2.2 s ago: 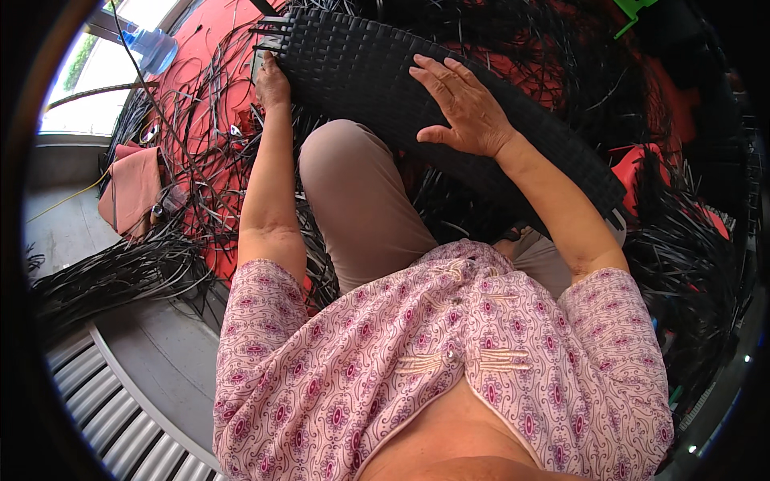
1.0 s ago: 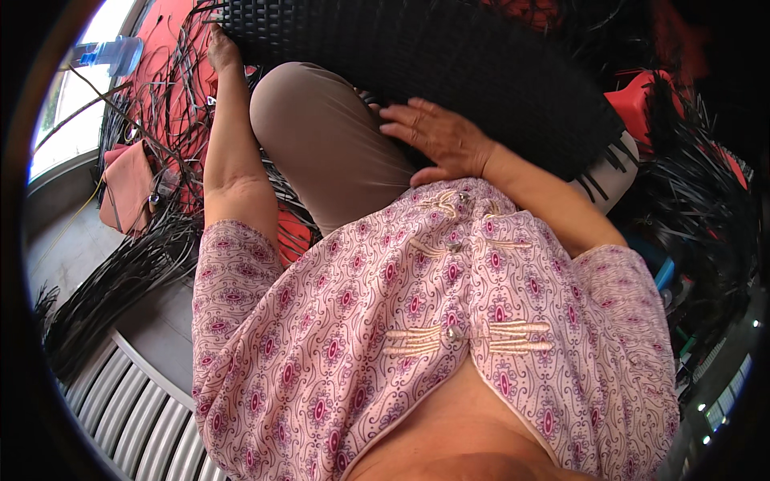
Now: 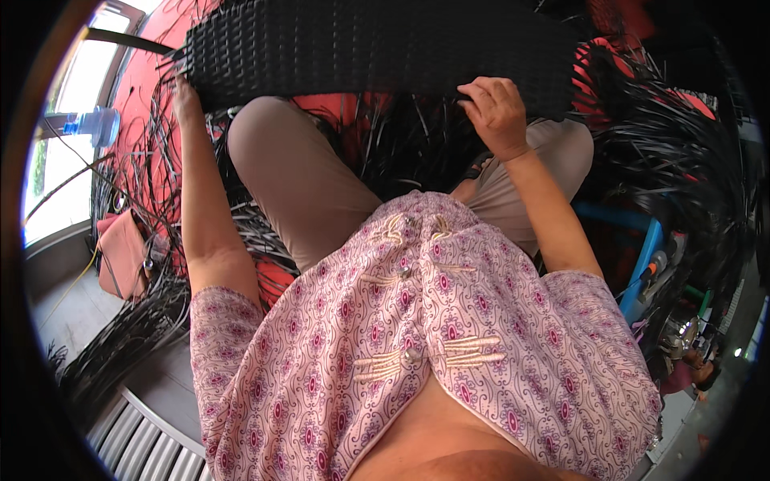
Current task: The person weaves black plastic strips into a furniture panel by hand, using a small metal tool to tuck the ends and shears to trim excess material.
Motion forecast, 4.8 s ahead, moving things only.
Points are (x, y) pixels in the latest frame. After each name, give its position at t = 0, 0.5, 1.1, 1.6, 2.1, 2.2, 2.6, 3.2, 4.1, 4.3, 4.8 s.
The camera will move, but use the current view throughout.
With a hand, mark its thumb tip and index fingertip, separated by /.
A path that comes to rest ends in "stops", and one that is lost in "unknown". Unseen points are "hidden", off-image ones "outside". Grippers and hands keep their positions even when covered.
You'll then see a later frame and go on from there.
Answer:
black woven furniture panel: (383, 46) (399, 39) (406, 42) (418, 62) (407, 66) (407, 67) (408, 60) (386, 61) (367, 57) (370, 63) (387, 67)
left hand: (192, 83)/(179, 81) (404, 56)/outside (450, 98)/(459, 46) (433, 129)/(446, 88) (483, 92)/(496, 64) (479, 103)/(495, 75) (486, 123)/(496, 93) (498, 88)/(509, 52) (387, 51)/(378, 16) (385, 59)/(376, 23) (396, 100)/(384, 60)
right hand: (468, 102)/(465, 78) (492, 99)/(491, 68) (511, 104)/(523, 64) (493, 138)/(508, 107) (509, 104)/(524, 73) (509, 111)/(524, 78) (526, 84)/(546, 55) (530, 66)/(547, 46) (455, 50)/(457, 32) (460, 50)/(461, 29) (462, 46)/(462, 28)

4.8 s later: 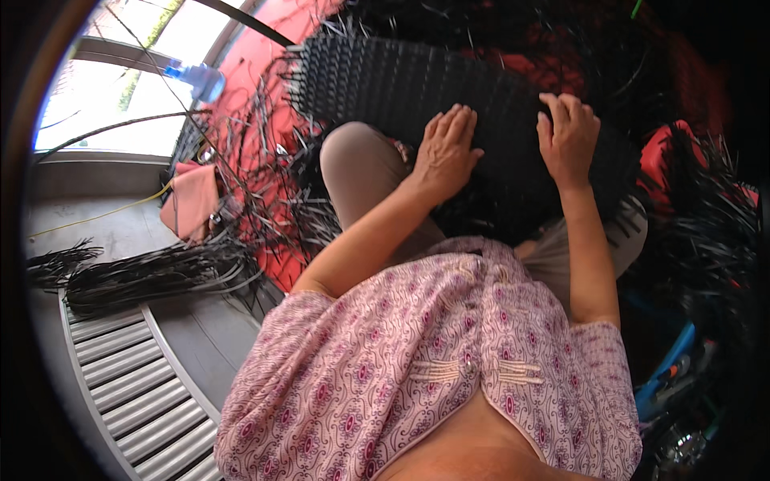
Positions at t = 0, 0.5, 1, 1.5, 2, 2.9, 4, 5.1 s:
black woven furniture panel: (475, 120) (454, 109) (441, 103) (434, 106) (424, 105) (426, 110) (454, 111) (446, 114)
left hand: (478, 152)/(474, 113) (433, 89)/(436, 57) (430, 91)/(433, 59) (423, 95)/(425, 65) (397, 84)/(398, 60) (362, 75)/(366, 61) (324, 58)/(319, 55) (307, 46)/(317, 53)
right hand: (542, 114)/(545, 97) (462, 86)/(461, 64) (448, 82)/(452, 61) (439, 88)/(441, 66) (420, 78)/(420, 58) (392, 72)/(389, 58) stops

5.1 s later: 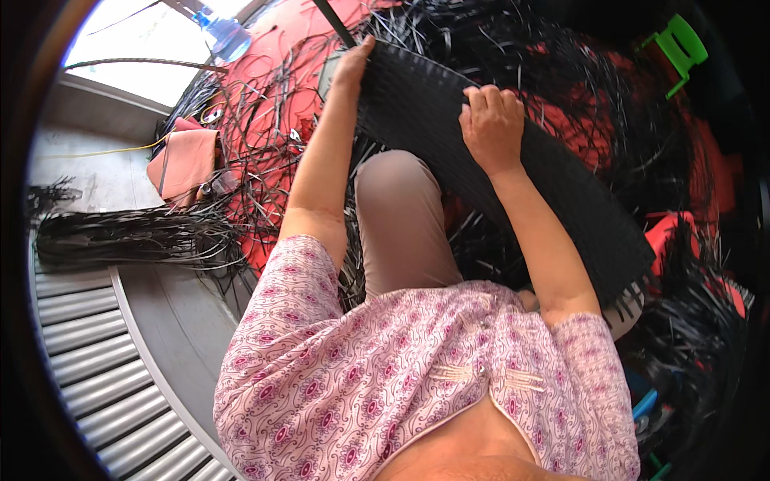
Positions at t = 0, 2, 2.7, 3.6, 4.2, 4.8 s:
black woven furniture panel: (499, 162) (543, 193) (542, 214) (496, 236) (493, 242) (493, 244)
left hand: (370, 38)/(376, 48) (588, 216)/(609, 203) (581, 219)/(603, 198) (613, 273)/(604, 252) (610, 284)/(598, 254) (610, 289)/(601, 264)
right hand: (466, 106)/(469, 94) (655, 246)/(664, 245) (624, 278)/(618, 272) (556, 387)/(557, 383) (544, 394)/(546, 393) (554, 396)/(555, 395)

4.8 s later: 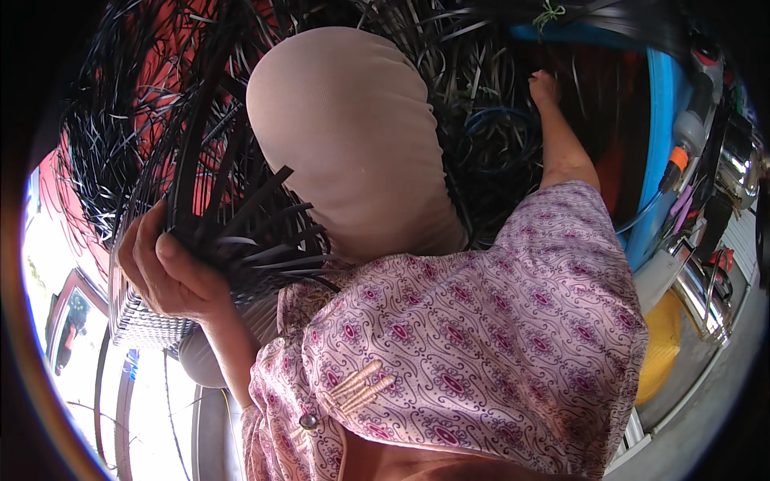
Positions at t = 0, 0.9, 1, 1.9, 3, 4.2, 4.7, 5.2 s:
black woven furniture panel: (199, 271) (187, 265) (191, 254) (178, 233) stops
black plastic strip: hidden hidden hidden (281, 210) (347, 100) (347, 100) (355, 98) (322, 145)
black plastic strip: hidden hidden hidden (151, 293) (575, 40) (667, 28) hidden hidden
left hand: (154, 237)/(153, 202) (154, 206)/(152, 186) (158, 185)/(157, 169) (245, 277)/(205, 268) (222, 260)/(221, 249) (255, 242)/(255, 237) (287, 239)/(270, 218) (293, 233)/(272, 239)
right hand: (532, 77)/(533, 73) (535, 73)/(541, 75) (534, 66)/(540, 71) (278, 309)/(291, 295) outside (662, 29)/(675, 26) unknown

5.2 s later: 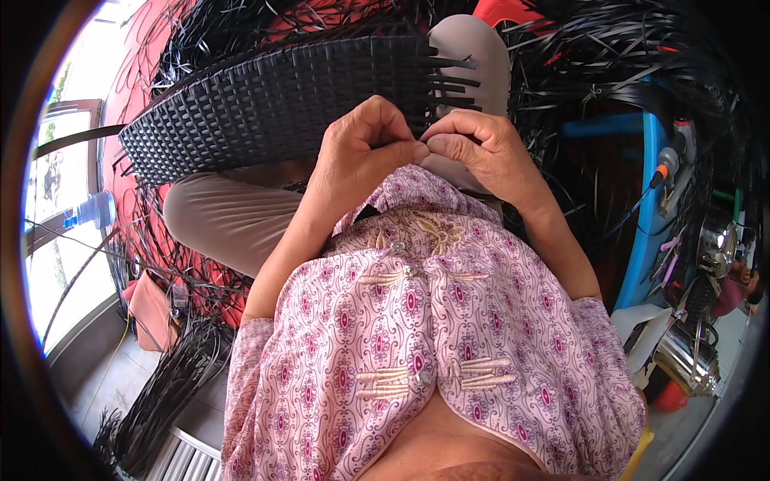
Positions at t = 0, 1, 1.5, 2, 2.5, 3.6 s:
black plastic strip: (423, 144) (403, 99) (440, 130) (453, 148) (456, 136) (440, 149)
pink-handled shears: (671, 255) (671, 255) (670, 248) (688, 260) (713, 172) (498, 113)
left hand: (415, 150)/(402, 139) (416, 79)/(429, 77) (396, 96)/(418, 107) (406, 108)/(426, 108) (420, 104)/(443, 116) (411, 106)/(423, 107)
right hand: (429, 145)/(427, 142) (476, 113)/(480, 113) (671, 245)/(673, 249) (692, 276)/(690, 285) (708, 194)/(712, 191) (489, 144)/(481, 90)

